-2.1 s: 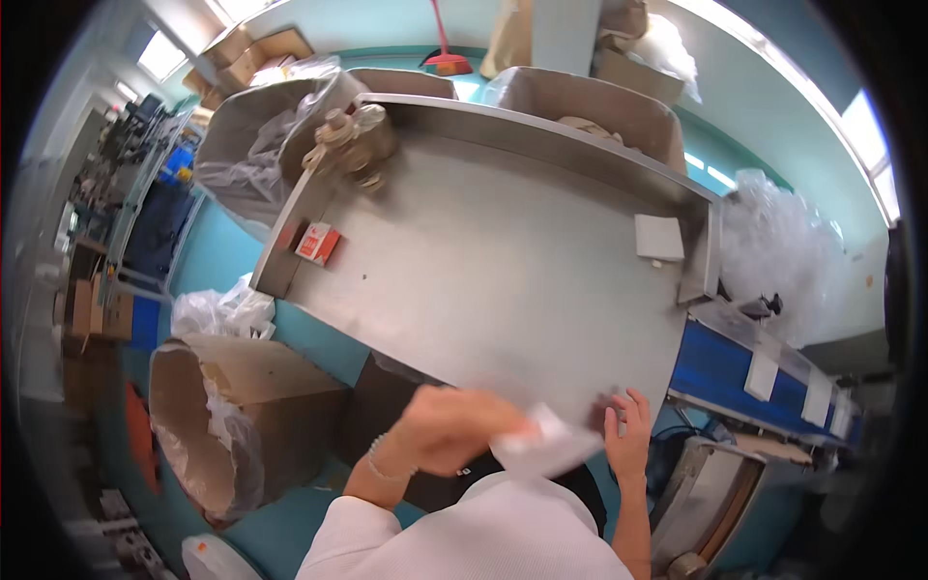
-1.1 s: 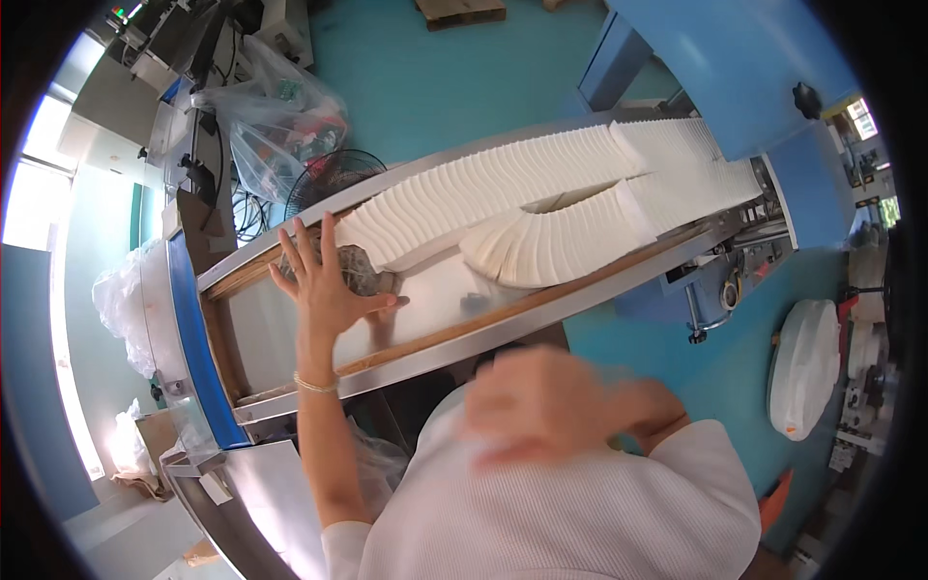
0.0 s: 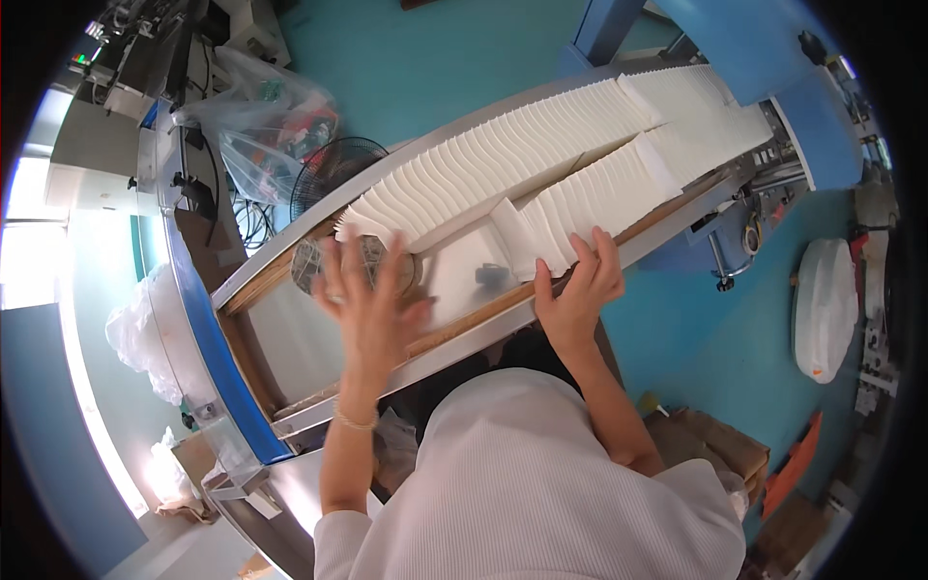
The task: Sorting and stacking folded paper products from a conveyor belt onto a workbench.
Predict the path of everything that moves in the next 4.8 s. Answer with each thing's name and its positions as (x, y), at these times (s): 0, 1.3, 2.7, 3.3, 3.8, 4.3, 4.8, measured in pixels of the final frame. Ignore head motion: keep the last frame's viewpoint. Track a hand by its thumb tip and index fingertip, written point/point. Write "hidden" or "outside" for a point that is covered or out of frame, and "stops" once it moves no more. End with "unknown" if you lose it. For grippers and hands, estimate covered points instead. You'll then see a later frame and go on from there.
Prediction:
brown tape-wrapped round weight: (389, 271) hidden (535, 226) stops
small bunch of folded white napkins: (522, 239) (578, 281) (317, 487) (318, 485) (324, 491) (313, 504) (369, 510)
left hand: (421, 298)/(393, 239) (494, 265)/(537, 255) (318, 515)/(317, 499) (314, 509)/(319, 497) (322, 516)/(327, 505) (324, 519)/(317, 523) (373, 515)/(376, 525)
right hand: (542, 265)/(577, 237) (593, 227)/(551, 220) (301, 496)/(308, 477) (307, 490)/(312, 483) (309, 494)/(315, 488) (301, 508)/(299, 498) (288, 485)/(282, 477)

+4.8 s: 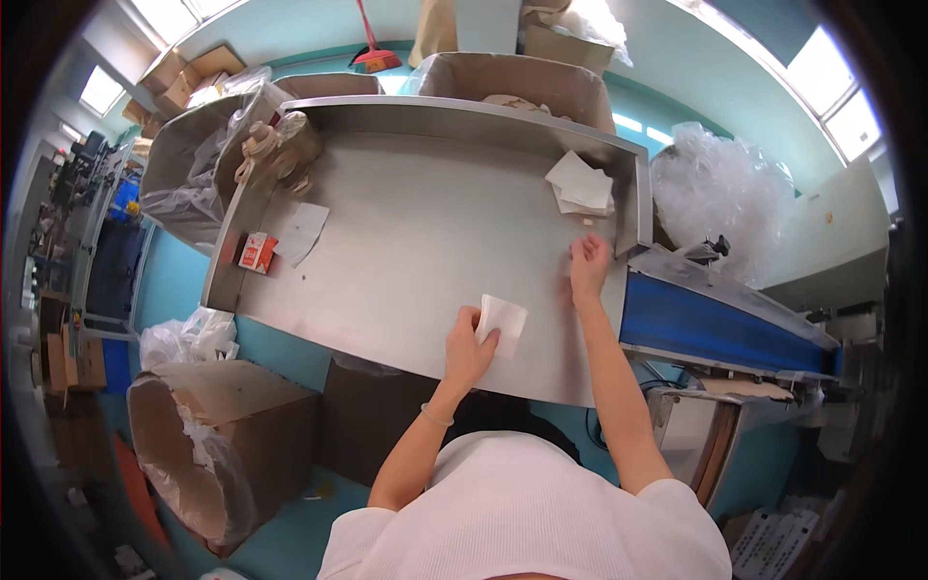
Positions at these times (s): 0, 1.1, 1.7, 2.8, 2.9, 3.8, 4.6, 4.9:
tape-wrapped round weight with gray top: (673, 536) (673, 536) (662, 531) (653, 532) stops
long row of folded white napkins: outside outside outside (650, 573) (651, 571) (713, 479) (529, 311) (532, 314)
left hand: (497, 333)/(481, 317) (682, 424)/(700, 422) (644, 522)/(683, 517) (693, 524)/(687, 514) (695, 523)/(689, 512) (723, 447)/(736, 399) (452, 271)/(426, 259) (469, 281)/(423, 253)
right hand: (580, 240)/(588, 235) (619, 482)/(623, 478) outside outside outside (691, 523)/(707, 521) (616, 332)/(605, 332) (612, 327)/(606, 328)

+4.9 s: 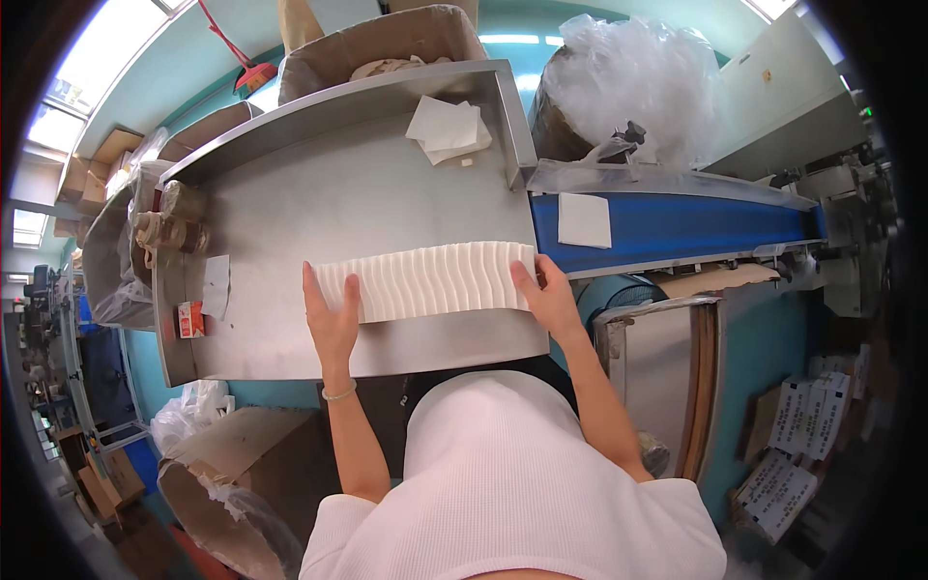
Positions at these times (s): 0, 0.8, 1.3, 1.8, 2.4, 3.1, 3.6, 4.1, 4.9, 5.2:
long row of folded white napkins: (426, 280) (439, 283) (438, 284) (442, 281) (451, 275) (449, 272) (453, 270) stops
right hand: (520, 260)/(521, 260) (535, 278)/(523, 278) (532, 282)/(521, 277) (528, 279)/(517, 278) (553, 252)/(543, 258) (518, 260)/(513, 262) (522, 260)/(514, 261) (523, 260)/(508, 264) (508, 292)/(502, 285) (509, 263)/(507, 264)

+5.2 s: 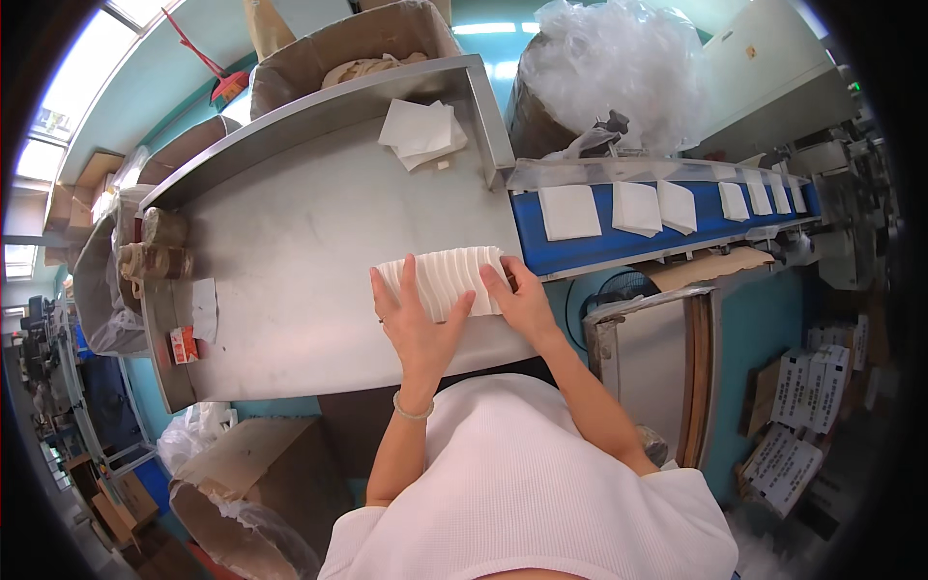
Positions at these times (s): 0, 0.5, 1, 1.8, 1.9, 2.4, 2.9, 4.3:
long row of folded white napkins: (441, 283) (448, 281) (446, 276) (442, 278) (445, 276) (449, 277) (447, 277) (458, 276)
left hand: (472, 299)/(405, 258) (484, 298)/(417, 254) (487, 296)/(424, 251) (473, 293)/(418, 253) (475, 295)/(425, 253) (474, 293)/(429, 251) (472, 292)/(413, 254) (479, 293)/(438, 266)
right hand: (492, 267)/(491, 267) (495, 266)/(495, 268) (488, 265)/(488, 265) (501, 277)/(492, 278) (515, 257)/(503, 258) (518, 255)/(507, 259) (516, 258)/(506, 263) (484, 272)/(475, 273)

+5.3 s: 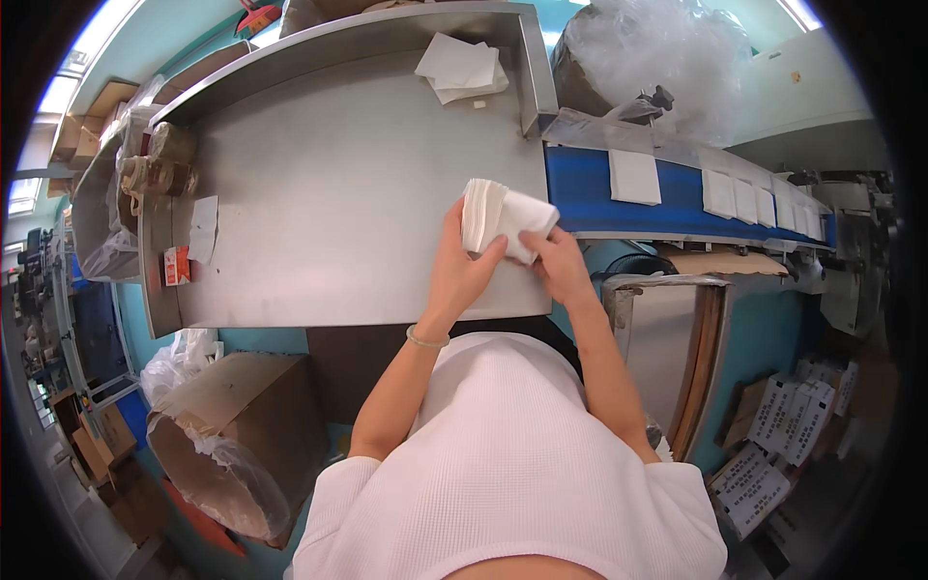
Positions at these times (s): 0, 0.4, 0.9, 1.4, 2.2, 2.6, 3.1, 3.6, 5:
long row of folded white napkins: (487, 217) (495, 226) (480, 215) (596, 180) hidden hidden hidden hidden hidden
small stack of folded white napkins: hidden hidden hidden (674, 462) (658, 468) (667, 479) (666, 472) (678, 469) (508, 241)
left hand: (505, 237)/(470, 197) (504, 237)/(482, 207) (503, 241)/(476, 210) (531, 255)/(525, 225) (664, 456)/(655, 449) (672, 466)/(661, 450) (665, 472)/(664, 457) (676, 450)/(671, 436) (500, 202)/(499, 205)
right hand: (531, 220)/(522, 221) (513, 216)/(501, 224) (547, 209)/(533, 213) (569, 233)/(562, 231) (607, 482)/(609, 474) (675, 480)/(675, 481) (673, 472)/(672, 473) (666, 483)/(666, 479) (528, 208)/(521, 211)

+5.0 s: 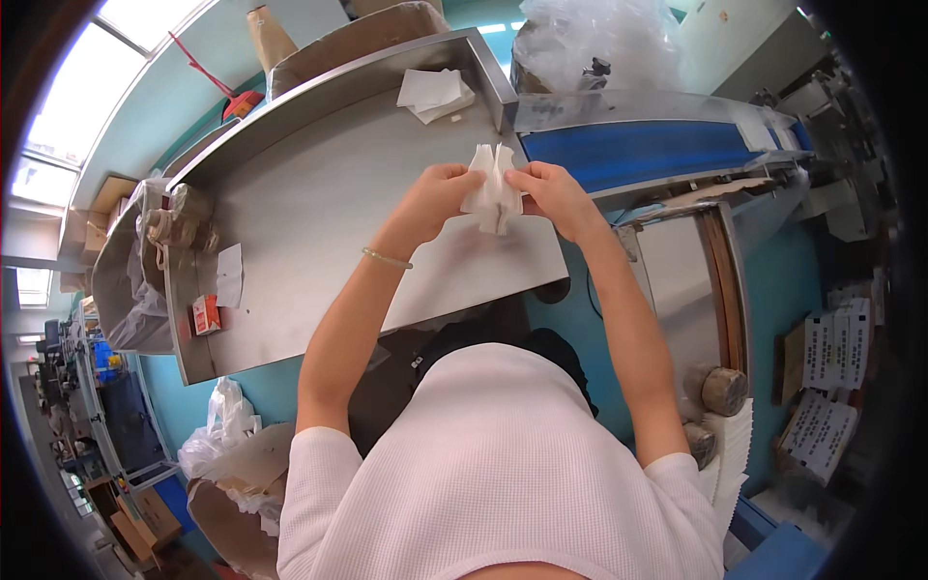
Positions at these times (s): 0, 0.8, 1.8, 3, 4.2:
small stack of folded white napkins: (493, 186) (464, 182) (452, 196) (434, 200) (747, 166)
left hand: (483, 172)/(486, 183) (448, 178)/(454, 187) (425, 201)/(433, 206) (440, 219)/(404, 216) (582, 193)/(595, 178)
right hand: (508, 172)/(506, 182) (481, 168)/(478, 178) (483, 179)/(478, 189) (562, 155)/(562, 144) (569, 304)/(576, 299)

